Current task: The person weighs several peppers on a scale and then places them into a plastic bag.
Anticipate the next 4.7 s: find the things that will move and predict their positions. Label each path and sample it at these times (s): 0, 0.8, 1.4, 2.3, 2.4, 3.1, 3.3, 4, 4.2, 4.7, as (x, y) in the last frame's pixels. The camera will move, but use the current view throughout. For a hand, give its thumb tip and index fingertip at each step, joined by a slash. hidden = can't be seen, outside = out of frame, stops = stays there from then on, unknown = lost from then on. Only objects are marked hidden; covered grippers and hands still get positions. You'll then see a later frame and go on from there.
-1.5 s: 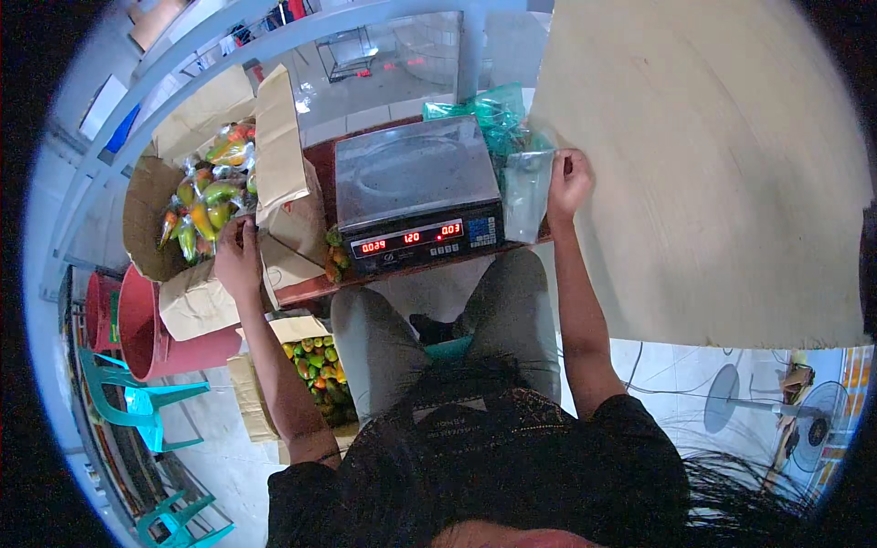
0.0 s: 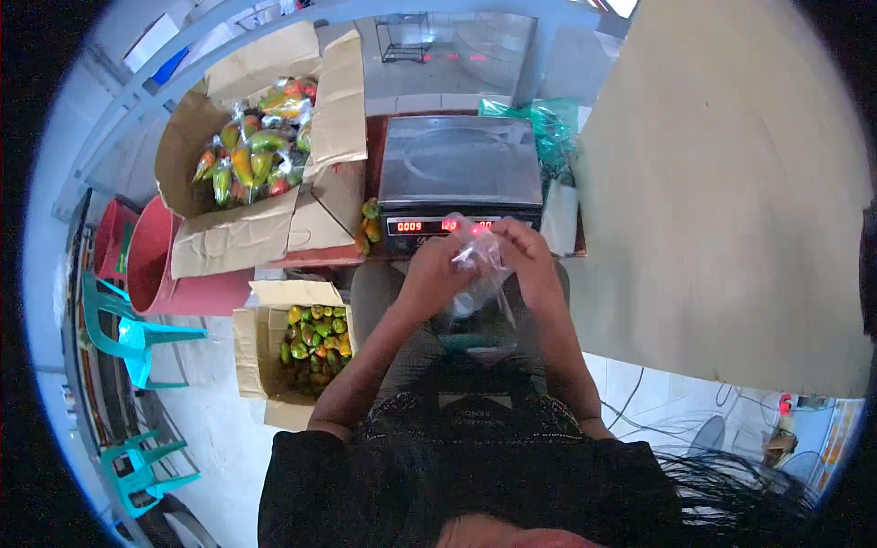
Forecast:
clear plastic bag: (478, 267) (431, 272) (461, 270) (461, 275) (462, 277) (467, 284) (459, 284) (455, 280) (459, 275) (447, 278)
left hand: (480, 264)/(470, 227) (381, 256)/(349, 234) (454, 250)/(449, 260) (456, 263)/(455, 268) (452, 260)/(452, 267) (453, 278)/(450, 278) (445, 263)/(444, 262) (432, 282)/(434, 275) (436, 283)/(437, 271) (420, 258)/(421, 252)
right hand: (486, 245)/(479, 242) (476, 256)/(479, 255) (476, 262)/(475, 259) (462, 274)/(476, 271) (469, 267)/(478, 268) (485, 245)/(482, 243) (463, 276)/(469, 258) (484, 254)/(486, 248) (490, 248)/(488, 241) (471, 268)/(473, 256)

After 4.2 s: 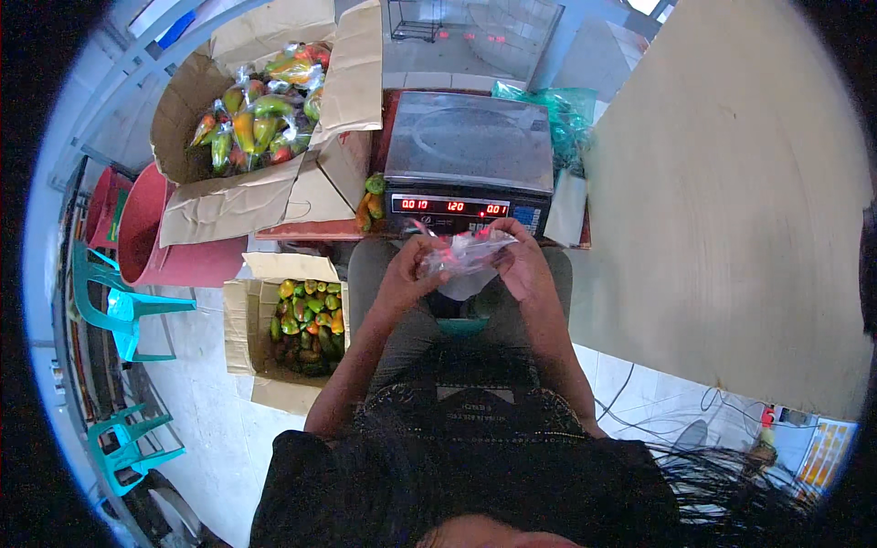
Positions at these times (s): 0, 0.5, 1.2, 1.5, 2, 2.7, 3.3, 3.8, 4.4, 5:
clear plastic bag: (463, 258) (449, 260) (449, 245) (448, 249) (438, 253) (440, 252) (449, 248) stops
left hand: (438, 265)/(440, 252) (422, 238)/(425, 232) (413, 239)/(412, 234) (423, 251)/(425, 239) (423, 241)/(433, 240) (438, 262)/(438, 242) (419, 246)/(410, 230) (421, 245)/(424, 233) (421, 245)/(416, 233) (415, 230)/(415, 224)
right hand: (496, 232)/(495, 225) (475, 252)/(478, 239) (475, 250)/(471, 237) (481, 256)/(478, 238) (481, 260)/(474, 246) (483, 245)/(475, 229) (476, 242)/(478, 239) (487, 249)/(489, 232) stops

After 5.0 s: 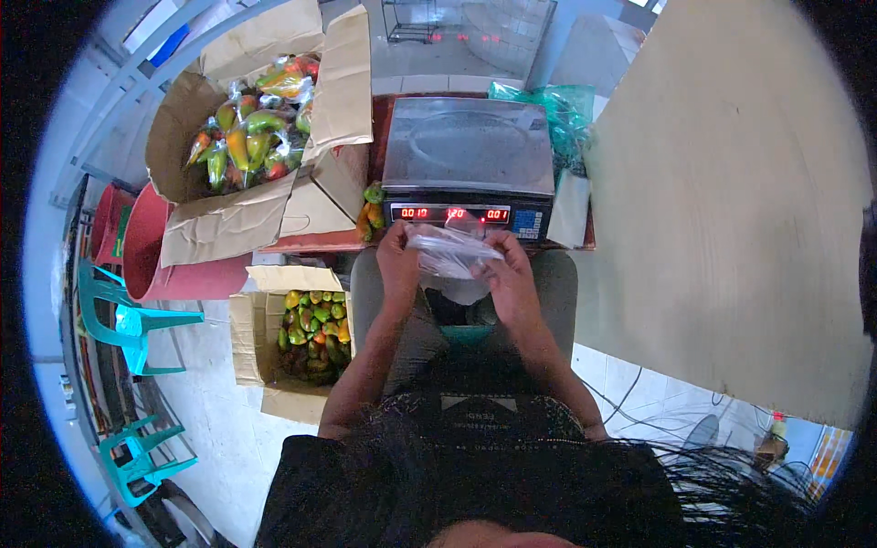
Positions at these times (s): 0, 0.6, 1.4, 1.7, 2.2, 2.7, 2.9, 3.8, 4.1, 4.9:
clear plastic bag: (454, 253) (475, 256) (480, 252) (462, 251) (462, 249) (468, 256) (466, 260) (479, 263) (472, 256) (492, 272)
left hand: (419, 239)/(419, 233) (445, 263)/(438, 243) (451, 253)/(446, 231) (418, 229)/(415, 217) (407, 238)/(402, 241) (430, 251)/(436, 235) (440, 256)/(442, 231) (463, 277)/(465, 254) (471, 276)/(462, 248) (344, 307)/(336, 299)
right hand: (485, 255)/(492, 246) (506, 230)/(510, 219) (508, 241)/(517, 217) (507, 249)/(510, 224) (506, 242)/(513, 221) (492, 254)/(504, 226) (491, 253)/(504, 231) (500, 246)/(508, 235) (494, 251)/(503, 236) (506, 267)/(515, 251)

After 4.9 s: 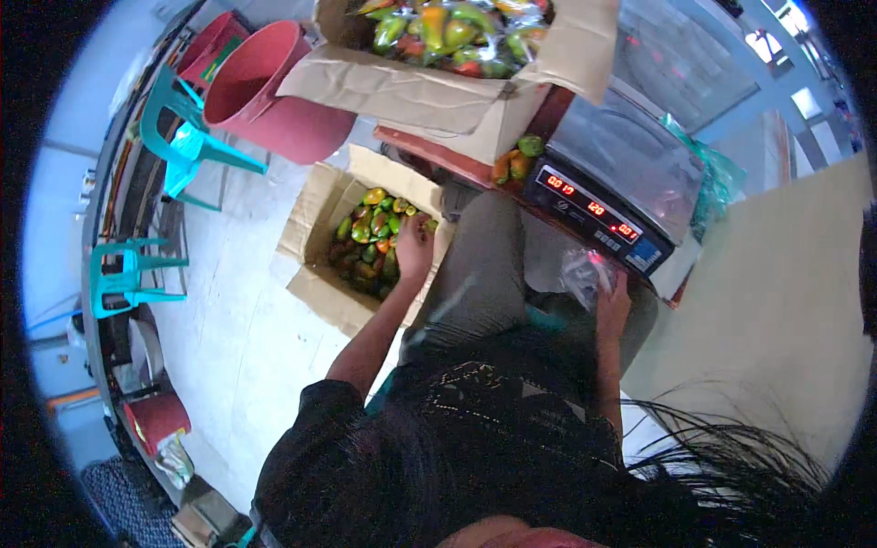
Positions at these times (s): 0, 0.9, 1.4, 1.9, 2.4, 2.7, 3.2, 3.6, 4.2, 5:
clear plastic bag: (586, 275) (590, 290) (594, 306) (584, 300) (585, 300) (582, 298) (575, 290) (569, 274) (570, 266) (566, 266)
long green pepper: hidden hidden hidden hidden hidden hidden (368, 226) (436, 217) (657, 152) (661, 171)
left hand: (432, 232)/(428, 220) (390, 228)/(369, 210) (411, 236)/(392, 211) (412, 235)/(390, 217) (410, 242)/(390, 225) (408, 245)/(389, 233) (377, 226)/(373, 222) (416, 211)/(422, 198) (633, 152)/(626, 129) (649, 132)/(639, 122)
right hand: (601, 278)/(614, 268) (605, 296)/(619, 281) (611, 311)/(619, 293) (604, 303)/(615, 289) (602, 310)/(612, 297) (599, 305)/(608, 292) (592, 301)/(604, 289) (586, 290)/(600, 277) (586, 281)/(596, 274) (583, 280)/(592, 274)

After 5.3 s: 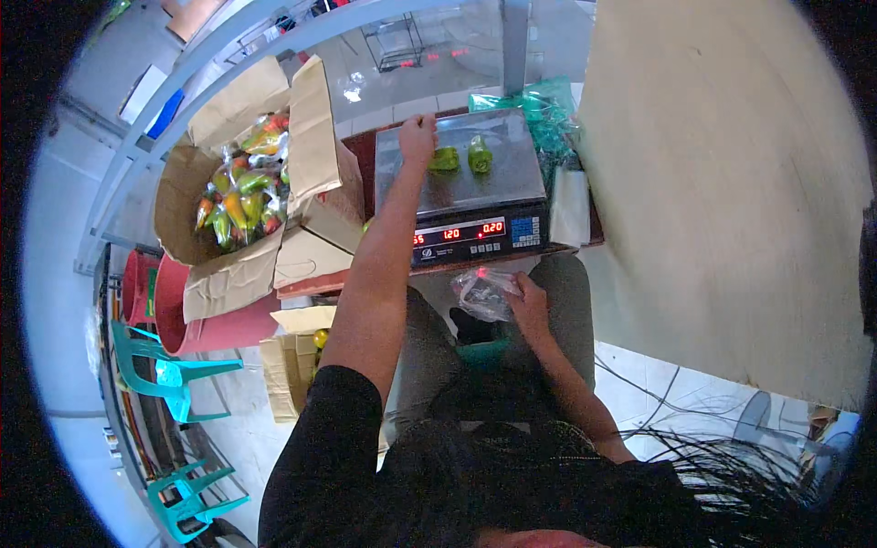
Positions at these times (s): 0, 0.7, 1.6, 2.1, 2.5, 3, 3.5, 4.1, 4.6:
clear plastic bag: (484, 292) (512, 284) (521, 294) (529, 297) (534, 305) (529, 305) (524, 307) (492, 292) (483, 289)
long orange pepper: hidden hidden hidden hidden hidden hidden hidden (350, 351) (438, 191)
small green-orange pepper: hidden (404, 320) (392, 358) hidden hidden hidden hidden hidden hidden
left hand: (432, 113)/(432, 125) (389, 299)/(399, 292) (399, 364)/(382, 352) (382, 363)/(375, 362) (369, 368)/(366, 369) (374, 366)/(353, 362) (389, 376)/(377, 373) (346, 347)/(334, 338) (428, 201)/(422, 183)
right hand: (506, 292)/(510, 275) (525, 284)/(530, 264) (536, 290)/(542, 270) (548, 290)/(546, 274) (550, 296)/(550, 280) (546, 297)/(547, 283) (540, 297)/(541, 281) (512, 290)/(515, 276) (507, 284)/(511, 273)

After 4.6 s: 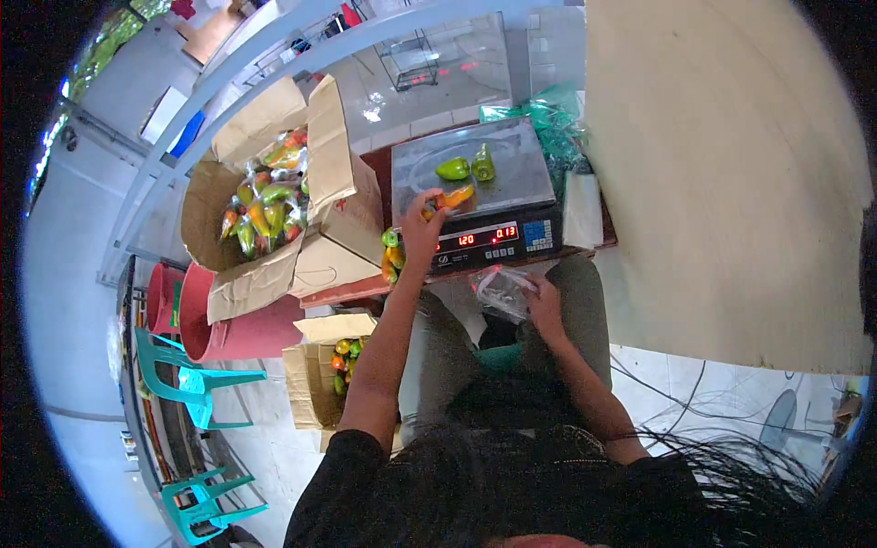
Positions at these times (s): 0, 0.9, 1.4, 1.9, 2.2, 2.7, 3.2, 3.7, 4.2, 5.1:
clear plastic bag: (502, 292) (500, 293) (503, 291) (502, 292) (503, 291) (505, 292) (506, 312) (513, 323) (506, 327) (440, 307)
long green pepper: (482, 164) (482, 164) (482, 164) (482, 164) (482, 164) (482, 164) (499, 158) (492, 137) (478, 148) (445, 325)
plump green pepper: (454, 169) (454, 169) (454, 169) (454, 169) (454, 169) (454, 169) (454, 169) (454, 169) (455, 164) (419, 317)
red, orange and green pepper: (429, 212) (425, 190) (435, 177) stops
left hand: (447, 208)/(440, 191) (417, 162)/(422, 168) (438, 179)/(426, 169) (455, 219)/(441, 202) (453, 204)/(435, 187) (488, 281)/(484, 261) (479, 312)/(472, 301) (485, 311)/(483, 298) (483, 312)/(481, 300) (423, 309)/(420, 301)
right hand: (524, 287)/(528, 276) (527, 288)/(530, 278) (525, 287)/(528, 278) (523, 289)/(526, 279) (525, 287)/(528, 278) (522, 288)/(525, 278) (508, 168)/(505, 142) (487, 146)/(480, 139) (467, 175)/(475, 150) (449, 341)/(440, 311)

